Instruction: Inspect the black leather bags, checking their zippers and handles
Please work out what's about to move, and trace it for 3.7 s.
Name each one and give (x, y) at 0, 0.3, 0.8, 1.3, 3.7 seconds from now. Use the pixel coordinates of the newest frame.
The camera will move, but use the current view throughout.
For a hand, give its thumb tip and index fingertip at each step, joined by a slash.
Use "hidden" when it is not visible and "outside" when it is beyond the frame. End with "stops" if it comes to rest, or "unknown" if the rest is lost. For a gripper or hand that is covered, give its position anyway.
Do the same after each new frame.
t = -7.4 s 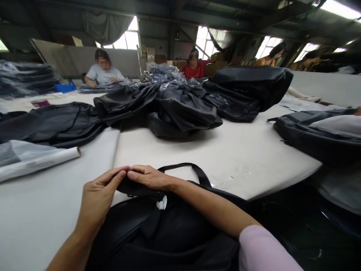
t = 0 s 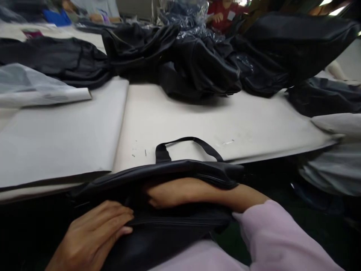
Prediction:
black leather bag with handles: (164, 211) (163, 211) (170, 199) (143, 171) (175, 162)
roll of white plastic bags: (42, 94) (42, 94) (42, 94) (42, 94) (113, 122)
left hand: (128, 229)/(134, 220) (130, 232)/(135, 220) (127, 224)/(134, 215) (64, 128)/(65, 121) (121, 111)/(123, 111)
right hand: (147, 207)/(148, 208) (120, 207)/(114, 189) unknown

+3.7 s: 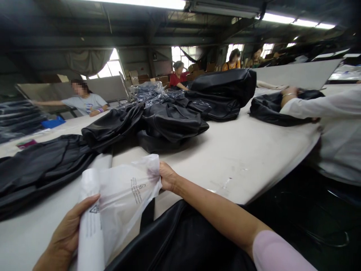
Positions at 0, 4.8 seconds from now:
black leather bag with handles: (180, 245) (185, 264)

